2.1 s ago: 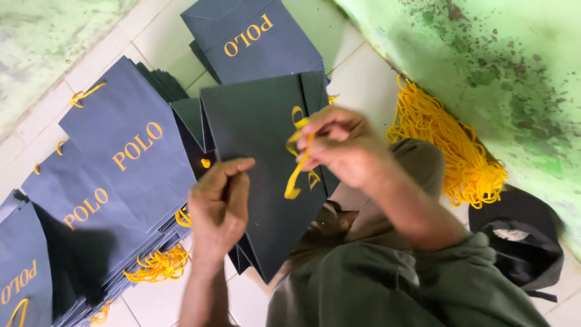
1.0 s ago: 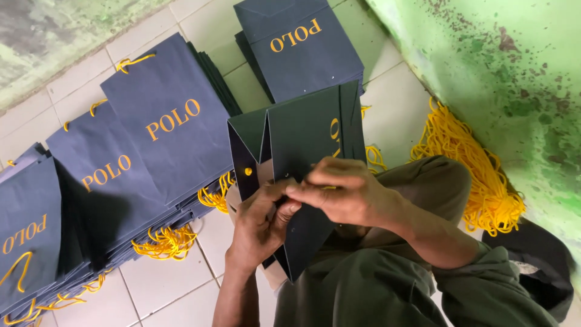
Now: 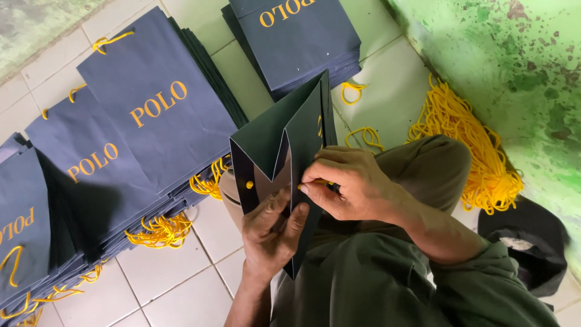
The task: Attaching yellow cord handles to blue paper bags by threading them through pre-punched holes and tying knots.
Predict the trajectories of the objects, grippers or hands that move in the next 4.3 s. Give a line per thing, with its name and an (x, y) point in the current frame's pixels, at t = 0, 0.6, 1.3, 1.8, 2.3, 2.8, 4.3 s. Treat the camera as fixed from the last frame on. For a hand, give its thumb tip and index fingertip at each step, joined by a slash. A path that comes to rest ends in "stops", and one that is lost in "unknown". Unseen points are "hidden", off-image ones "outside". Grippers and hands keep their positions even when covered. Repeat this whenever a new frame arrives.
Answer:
blue POLO paper bag: (283, 163) (290, 171) (301, 161) (297, 157) (301, 161) (304, 157) (314, 148)
yellow cord handle: (316, 185) (336, 188) (331, 177) (328, 170) (330, 171) (332, 172) (322, 158)
left hand: (304, 209)/(295, 189) (305, 203)/(313, 186) (321, 176)/(323, 178) (319, 174)/(317, 174) (325, 176)/(328, 181) (312, 176)/(319, 171) (325, 167)/(327, 163)
right hand: (305, 186)/(311, 184) (327, 171)/(330, 183) (341, 166)/(335, 182) (334, 166)/(334, 170) (338, 170)/(332, 188) (336, 171)/(335, 170) (336, 160)/(318, 161)

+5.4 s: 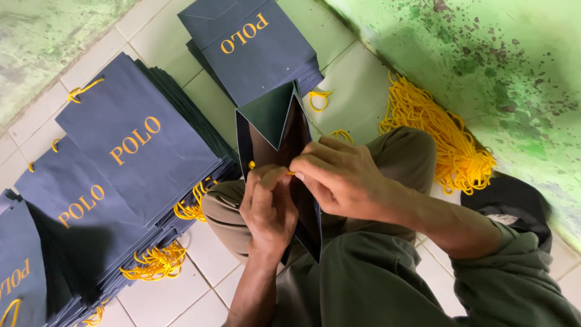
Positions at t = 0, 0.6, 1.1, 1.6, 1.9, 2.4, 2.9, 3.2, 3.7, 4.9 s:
blue POLO paper bag: (280, 159) (266, 165) (267, 159) (270, 158) (273, 160) (262, 153) (259, 155) (251, 155) (241, 159) (245, 157)
yellow cord handle: (291, 173) (291, 179) (284, 176) (284, 183) (292, 180) (289, 145) (274, 138) (270, 134) (259, 151) (277, 145)
left hand: (285, 171)/(289, 170) (287, 178)/(289, 174) (276, 177)/(279, 179) (300, 182)/(291, 172) (294, 193)/(285, 189) (298, 191)/(292, 177) (263, 192)/(266, 184) (241, 199)/(242, 186) (243, 197)/(238, 178) (271, 200)/(268, 188)
right hand: (299, 165)/(293, 171) (294, 174)/(297, 178) (292, 174)/(291, 178) (296, 165)/(300, 179) (297, 164)/(303, 178) (304, 138)/(305, 115) (297, 162)/(296, 141) (286, 141)/(301, 121) (284, 168)/(283, 168) (277, 186)/(276, 175)

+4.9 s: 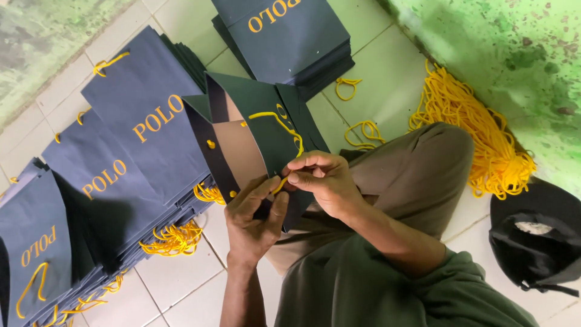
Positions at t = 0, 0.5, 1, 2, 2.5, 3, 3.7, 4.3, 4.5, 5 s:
blue POLO paper bag: (259, 145) (260, 146) (260, 152) (254, 150) (246, 147) (249, 150) (263, 152) (255, 144) (256, 143) (251, 148)
yellow cord handle: (292, 134) (286, 137) (285, 137) (279, 131) (276, 124) (276, 135) (291, 156) (282, 137) (284, 132) (279, 130)
left hand: (283, 192)/(280, 180) (279, 192)/(279, 188) (277, 205)/(271, 187) (285, 204)/(279, 181) (282, 194)/(279, 173) (281, 178)/(283, 175) (269, 167)/(274, 170) (281, 163)/(286, 162) (281, 166)/(285, 167) (278, 167)/(277, 161)
right hand: (289, 177)/(290, 165) (279, 188)/(268, 189) (292, 182)/(289, 181) (286, 169)/(293, 178) (279, 162)/(285, 172) (286, 167)/(289, 178) (308, 157)/(318, 160) (291, 160)/(281, 161) (288, 161)/(286, 162) (287, 155)/(274, 159)

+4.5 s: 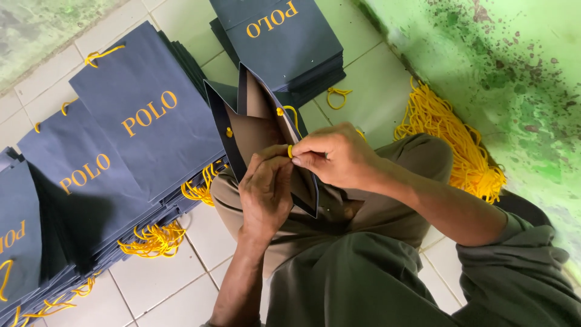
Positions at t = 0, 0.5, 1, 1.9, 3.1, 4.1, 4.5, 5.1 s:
blue POLO paper bag: (265, 136) (260, 141) (258, 139) (255, 143) stops
yellow cord handle: (293, 127) (289, 125) (286, 124) (279, 129) (277, 131) (275, 132) (278, 132) (279, 129)
left hand: (289, 160)/(293, 161) (285, 162)/(284, 156) (281, 155)/(283, 155) (272, 161)/(279, 164) (277, 163)/(273, 159) (278, 162)/(276, 160) (284, 169)/(281, 167) (277, 178)/(264, 158)
right hand: (294, 156)/(292, 157) (295, 150)/(283, 153) (287, 148)/(281, 150) (280, 161)/(283, 163) (281, 163)/(279, 159) (284, 161)/(282, 162) (283, 166)/(283, 158) (279, 161)/(283, 161)

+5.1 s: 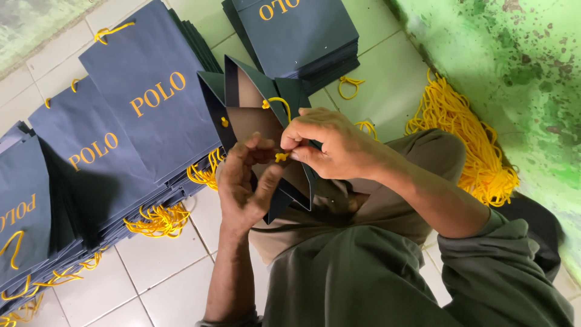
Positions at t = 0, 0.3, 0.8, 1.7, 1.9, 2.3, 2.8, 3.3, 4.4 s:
blue POLO paper bag: (261, 134) (262, 135) (263, 135) (256, 134) (252, 135) (254, 133) (252, 142) (268, 141) (346, 113)
yellow cord handle: (288, 116) (289, 118) (291, 123) (275, 116) (274, 119) (276, 112) (274, 133) (304, 118) hidden
left hand: (283, 167)/(270, 145) (289, 163)/(283, 156) (282, 170)/(278, 164) (273, 153)/(270, 165) (269, 154)/(266, 161) (269, 164)/(268, 172) (246, 166)/(257, 161) (290, 178)/(259, 138) (284, 160)/(261, 137)
right hand: (286, 149)/(290, 149) (291, 147)/(290, 149) (295, 147)/(295, 147) (279, 148)/(271, 152) (283, 145)/(277, 152) (287, 149)/(277, 155) (293, 149)/(285, 142) (324, 113)/(315, 124) (378, 122)/(360, 90)

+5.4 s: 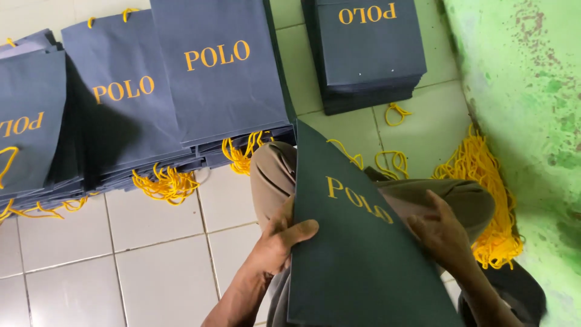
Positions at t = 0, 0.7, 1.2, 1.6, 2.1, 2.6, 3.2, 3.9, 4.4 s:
blue POLO paper bag: (359, 245) (332, 204) (183, 8) (213, 50) (212, 53) (211, 55) (213, 45) stops
blue POLO paper bag without handles: (370, 27) (370, 27) (370, 27) (370, 27) (370, 27) (370, 27) (370, 27) (351, 15) (354, 8)
left hand: (314, 229)/(326, 196) (257, 227)/(263, 174) outside (183, 96)/(169, 87) (189, 103)/(173, 92) (194, 115)/(172, 102) (196, 112)/(179, 101) (322, 79)/(315, 66) (308, 79)/(303, 70)
right hand: (413, 224)/(431, 195) (428, 171)/(404, 147) outside (267, 63)/(265, 43) (261, 79)/(264, 53) (269, 90)/(286, 67) (285, 94)/(294, 82) (390, 71)/(408, 67) (416, 35)/(423, 37)

